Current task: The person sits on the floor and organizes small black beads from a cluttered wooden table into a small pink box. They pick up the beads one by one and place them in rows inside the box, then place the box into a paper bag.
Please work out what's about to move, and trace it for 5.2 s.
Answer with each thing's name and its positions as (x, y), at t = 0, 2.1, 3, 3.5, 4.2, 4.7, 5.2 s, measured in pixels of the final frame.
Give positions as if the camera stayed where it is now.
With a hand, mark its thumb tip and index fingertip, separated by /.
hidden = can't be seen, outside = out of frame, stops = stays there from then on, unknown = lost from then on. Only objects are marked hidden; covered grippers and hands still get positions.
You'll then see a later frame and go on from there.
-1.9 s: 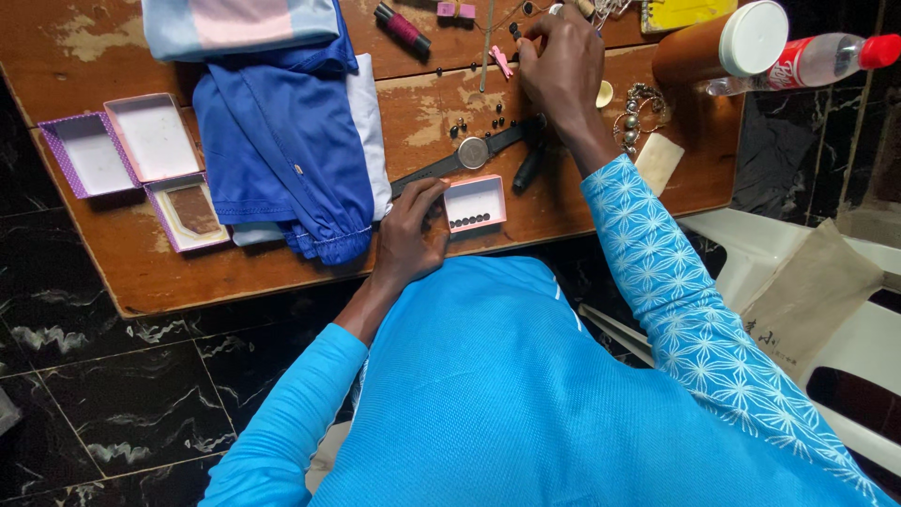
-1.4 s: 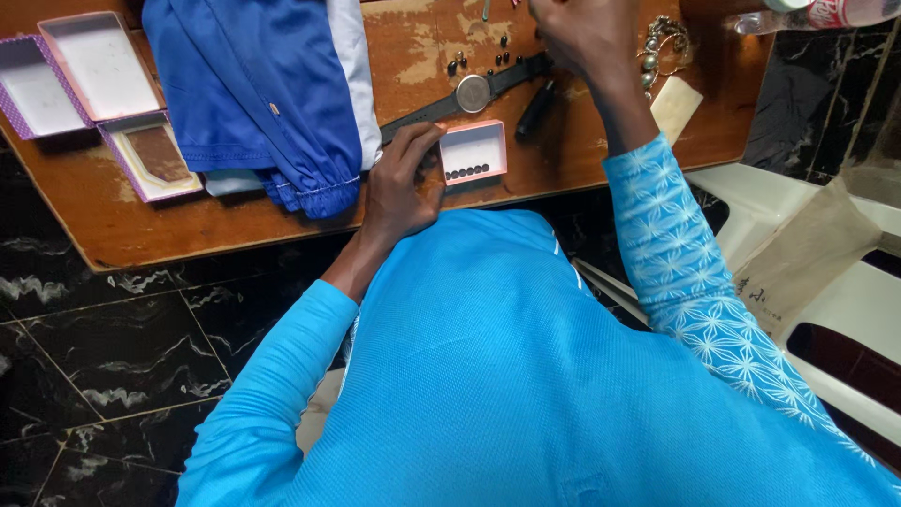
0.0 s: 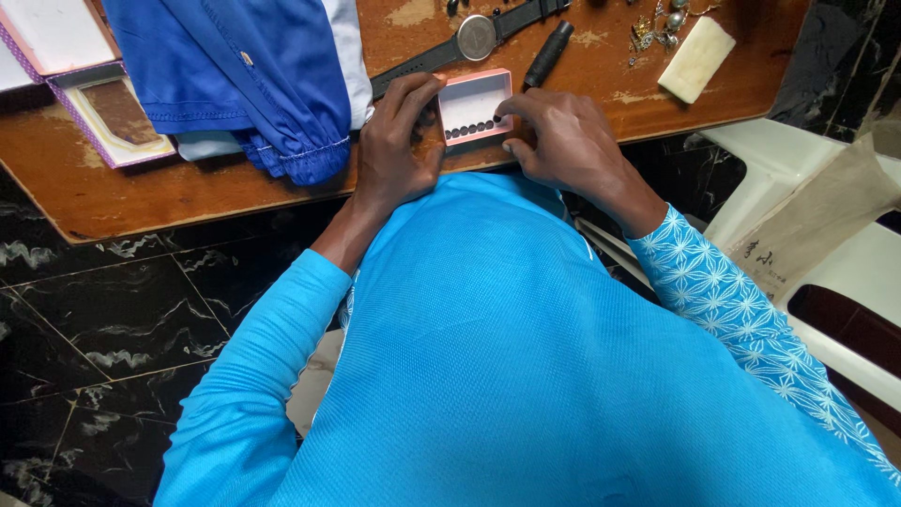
right hand: (513, 146)/(508, 115) outside (462, 116)/(454, 108) (471, 130)/(461, 120) (473, 132)/(466, 127) (472, 135)/(460, 124) (470, 135)/(459, 123)

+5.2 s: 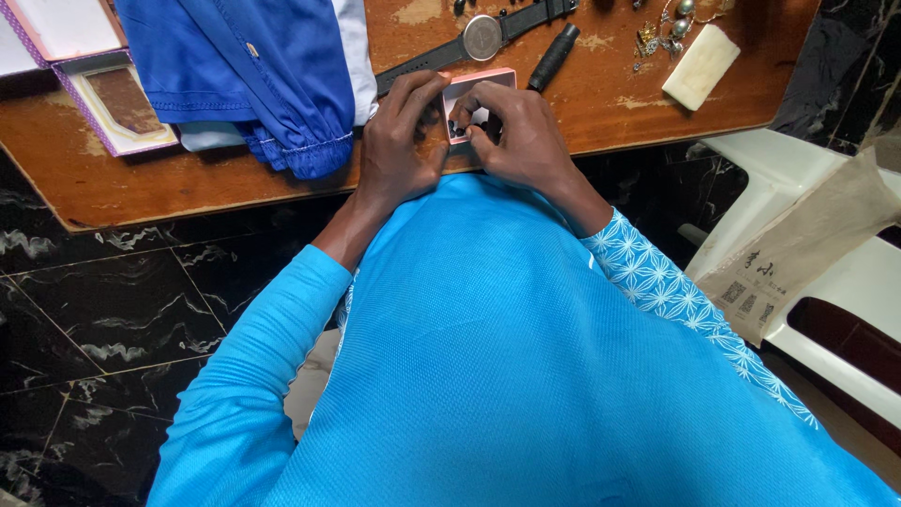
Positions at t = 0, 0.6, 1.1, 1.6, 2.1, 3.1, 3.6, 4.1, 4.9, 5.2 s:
right hand: (478, 134)/(466, 121) (556, 16)/(560, 9) outside outside outside (482, 129)/(472, 120) (479, 128)/(469, 121) (499, 90)/(495, 79) outside outside

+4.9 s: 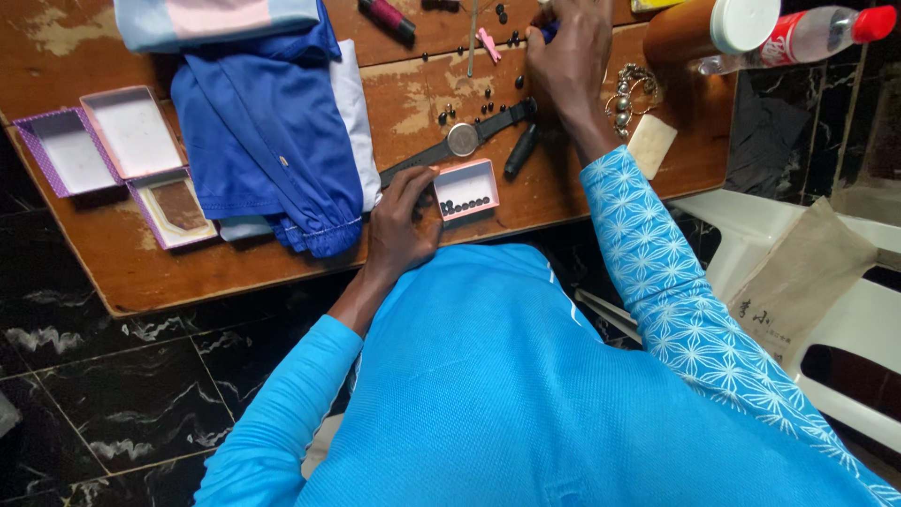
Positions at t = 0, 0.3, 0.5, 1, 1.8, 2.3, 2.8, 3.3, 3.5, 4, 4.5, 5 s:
right hand: (539, 30)/(548, 26) (545, 45)/(551, 61) (488, 146)/(486, 141) (457, 196)/(456, 189) (461, 195)/(455, 186) (462, 197)/(453, 184) (459, 198)/(452, 185) (464, 201)/(443, 188) stops

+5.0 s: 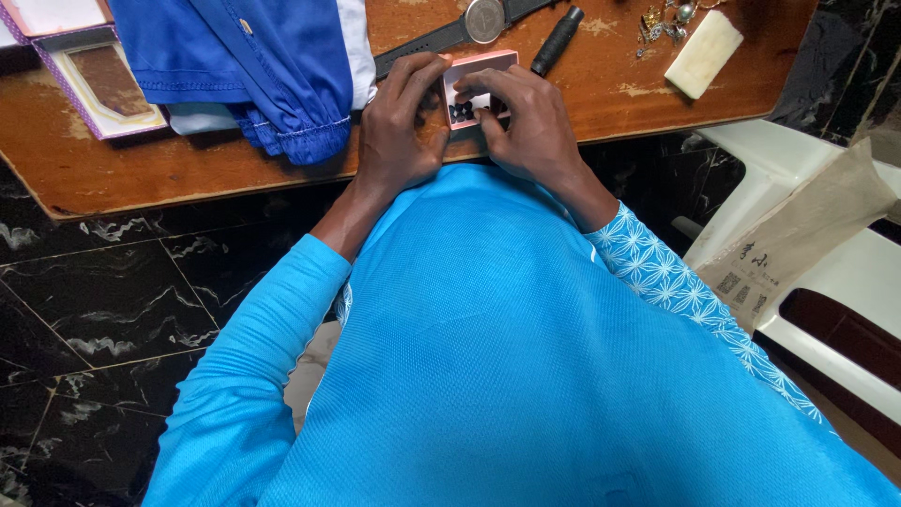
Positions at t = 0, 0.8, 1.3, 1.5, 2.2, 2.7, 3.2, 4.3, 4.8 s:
left hand: (444, 123)/(447, 61) (442, 128)/(447, 63) (452, 133)/(457, 71) stops
right hand: (482, 109)/(464, 86) (525, 61)/(514, 43) outside outside outside unknown

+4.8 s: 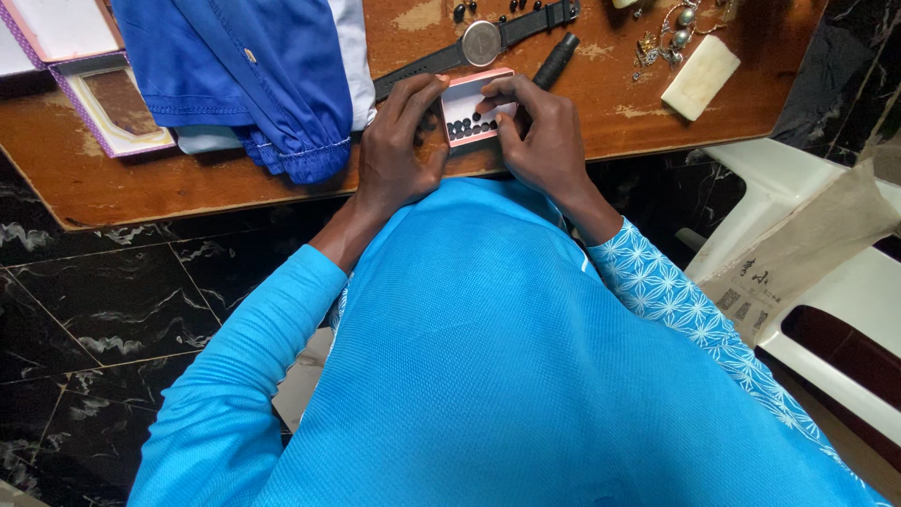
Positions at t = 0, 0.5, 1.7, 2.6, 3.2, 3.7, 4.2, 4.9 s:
right hand: (502, 116)/(488, 90) (502, 114)/(487, 95) (502, 107)/(489, 91) outside unknown

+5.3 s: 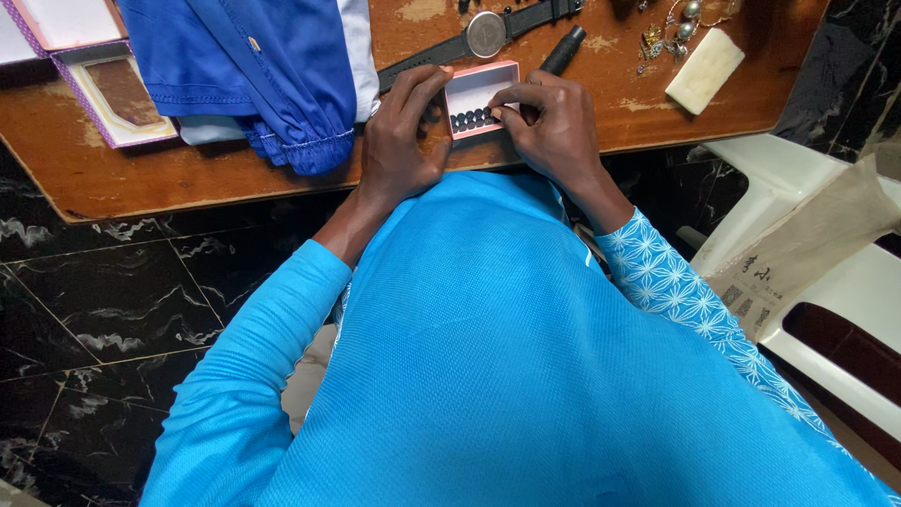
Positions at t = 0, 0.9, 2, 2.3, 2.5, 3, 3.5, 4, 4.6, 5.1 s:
small black bead: hidden hidden outside (501, 109) (492, 114) (492, 116) (491, 116) stops
right hand: (501, 109)/(500, 104) (525, 65)/(526, 55) outside (510, 109)/(514, 94) (501, 113)/(504, 104) (502, 115)/(505, 109) (503, 111)/(505, 106) outside outside (529, 39)/(536, 34)

